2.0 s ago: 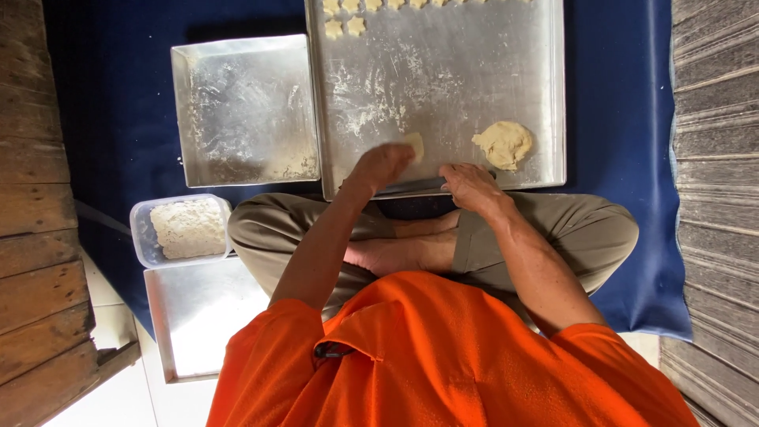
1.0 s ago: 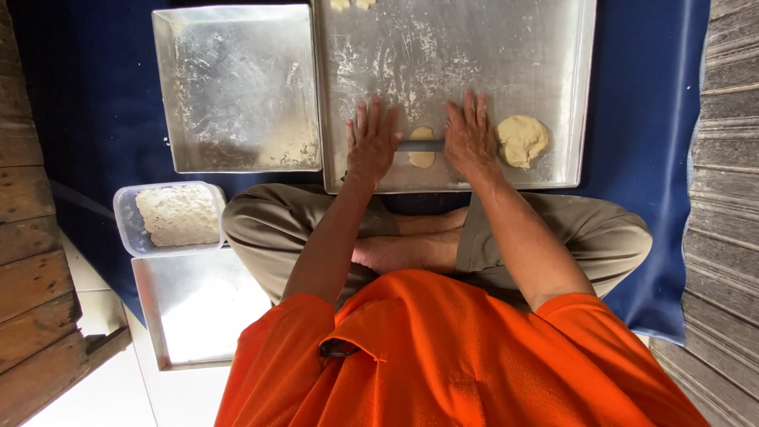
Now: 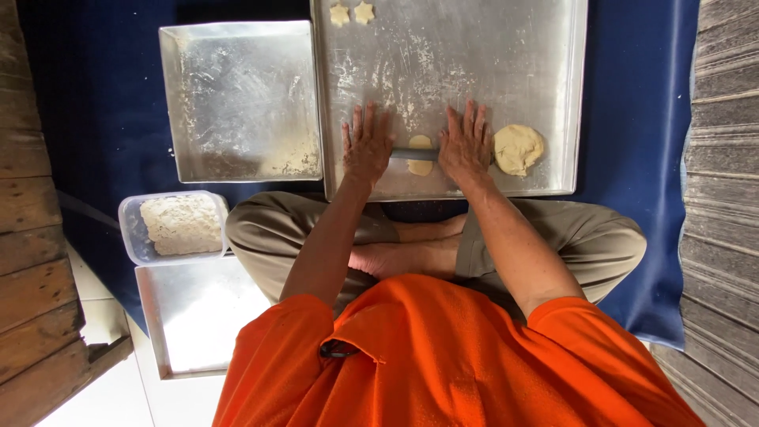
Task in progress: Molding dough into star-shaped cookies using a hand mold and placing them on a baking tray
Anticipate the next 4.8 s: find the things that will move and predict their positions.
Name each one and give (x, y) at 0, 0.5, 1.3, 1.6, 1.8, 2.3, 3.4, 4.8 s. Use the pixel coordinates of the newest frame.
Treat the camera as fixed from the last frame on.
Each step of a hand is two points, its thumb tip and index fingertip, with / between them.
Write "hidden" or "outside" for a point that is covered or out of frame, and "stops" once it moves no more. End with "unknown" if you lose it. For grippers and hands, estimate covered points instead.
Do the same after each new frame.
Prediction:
dark gray rolling pin: (417, 154) (421, 198) (424, 204) stops
small flattened dough piece: (420, 155) (423, 158) (424, 165) (430, 176) (427, 178) (386, 119) (365, 106) (365, 106)
metal star cookie cutter: (352, 200) (352, 200) (352, 200) (352, 200) (352, 200) hidden (355, 191) (374, 111)
left hand: (391, 135)/(385, 112) (403, 180)/(391, 155) (423, 147)/(421, 144) (427, 156)/(425, 157) (425, 163)/(421, 167) (387, 161)/(382, 130) (353, 189)/(348, 175) (361, 117)/(366, 104)
right hand: (443, 132)/(451, 108) (440, 181)/(454, 151) (456, 171)/(456, 156) (439, 164)/(438, 153) (430, 168)/(428, 162) (396, 118)/(394, 110) (453, 170)/(447, 163) (388, 112)/(383, 106)

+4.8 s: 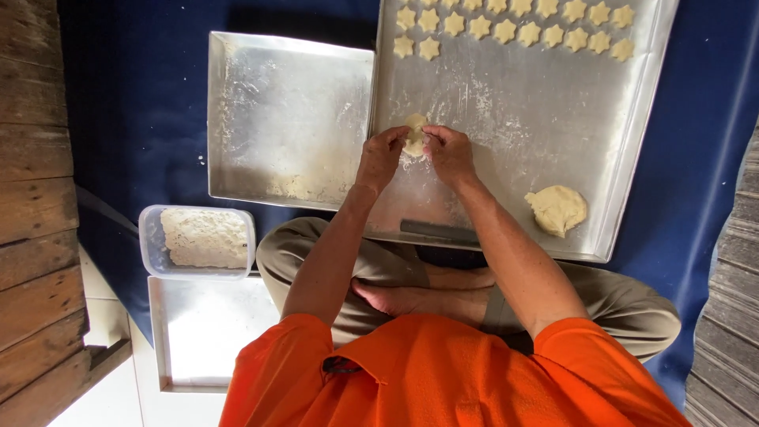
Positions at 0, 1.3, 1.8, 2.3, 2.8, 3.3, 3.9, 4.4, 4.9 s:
small flattened dough piece: (415, 135) (415, 135) (415, 135) (415, 135) (412, 143) (410, 144) (405, 154) (418, 206) (422, 200)
metal star cookie cutter: (414, 135) (413, 138) (412, 135) (413, 138) (415, 138) (413, 141) (410, 150) (421, 202) (423, 194)
left hand: (401, 141)/(408, 129) (401, 141)/(382, 100) (401, 138)/(385, 95) (400, 138)/(387, 103) (402, 121)/(401, 128) (375, 131)/(388, 105) (379, 134)/(393, 116) (395, 172)/(405, 163) (411, 172)/(411, 164)
right hand: (429, 139)/(424, 131) (423, 138)/(430, 140) (423, 134)/(429, 137) (422, 141)/(430, 133) (413, 148)/(416, 140) (418, 153)/(420, 139) (418, 159)/(420, 147) (426, 212)/(428, 197) (428, 200)/(428, 188)

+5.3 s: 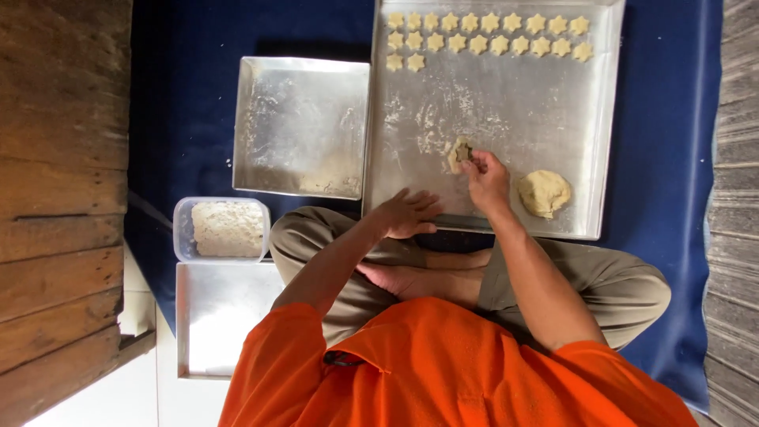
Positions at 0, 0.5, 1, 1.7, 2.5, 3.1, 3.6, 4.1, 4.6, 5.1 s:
dark gray rolling pin: (451, 222) (456, 213) (449, 187) (464, 195) (442, 207) stops
small flattened dough piece: (458, 155) (475, 163) (463, 159) (430, 182) (453, 179) (439, 182) (437, 182) (433, 190) (428, 204) (411, 196)
metal star cookie cutter: (464, 153) (483, 162) (470, 157) (432, 185) (456, 183) (440, 184) (439, 185) (437, 193) (439, 186) (439, 178)
left hand: (435, 224)/(439, 203) (452, 185)/(436, 158) (443, 216)/(446, 191) (425, 186)/(424, 181) (405, 204)/(420, 200) (429, 184)/(427, 180) (428, 185)/(428, 186) (425, 179)/(428, 180) (417, 201)/(422, 201) (405, 193)/(408, 189)
right hand: (464, 164)/(471, 155) (481, 170)/(487, 164) (470, 167)/(478, 159) (437, 191)/(443, 172) (459, 180)/(464, 172) (445, 182)/(449, 175) (446, 184)/(448, 177) (445, 195)/(438, 194) (443, 200)/(443, 176) (442, 189)/(446, 176)

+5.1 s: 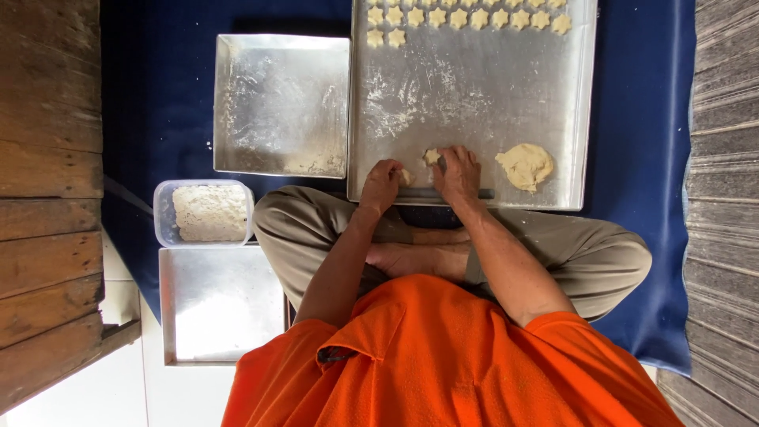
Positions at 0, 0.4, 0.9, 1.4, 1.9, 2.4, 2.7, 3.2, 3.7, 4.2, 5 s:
metal star cookie cutter: (432, 158) (438, 156) (417, 171) (382, 166) hidden hidden hidden hidden hidden hidden hidden
star-shaped dough cookie: (432, 155) (437, 154) (429, 151) (429, 151) (430, 150) (419, 41) (411, 18) (410, 22) stops
left hand: (397, 173)/(401, 170) (403, 171)/(403, 166) (408, 164)/(406, 159) (386, 158)/(388, 157) (390, 148)/(390, 149) (394, 141)/(396, 141) (396, 131)/(399, 131) (397, 133)/(400, 134) (395, 138)/(399, 136) (403, 159)/(402, 151) (388, 171)/(385, 175)
right hand: (434, 168)/(438, 155) (440, 170)/(444, 157) (422, 178)/(422, 158) (435, 159)/(439, 141) (435, 153)/(436, 143) (426, 53)/(434, 36) (416, 37)/(426, 17) (408, 47)/(416, 26) (408, 48)/(420, 21) (417, 91)/(422, 71) (530, 161)/(527, 159)

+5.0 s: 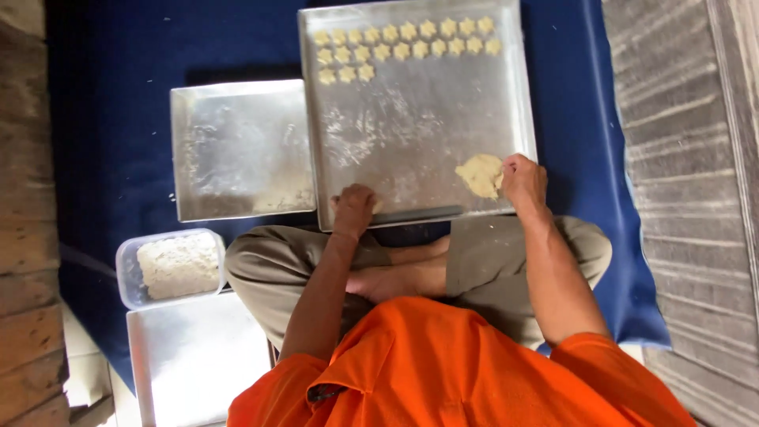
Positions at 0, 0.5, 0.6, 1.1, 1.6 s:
left hand: (374, 197)/(371, 201) (387, 191)/(387, 190) (406, 195)/(409, 191) (481, 197)/(493, 181) (488, 185)/(492, 175)
right hand: (504, 170)/(501, 169) (491, 192)/(510, 181) (497, 188)/(508, 180) (496, 181)/(503, 178) (504, 190)/(506, 191)

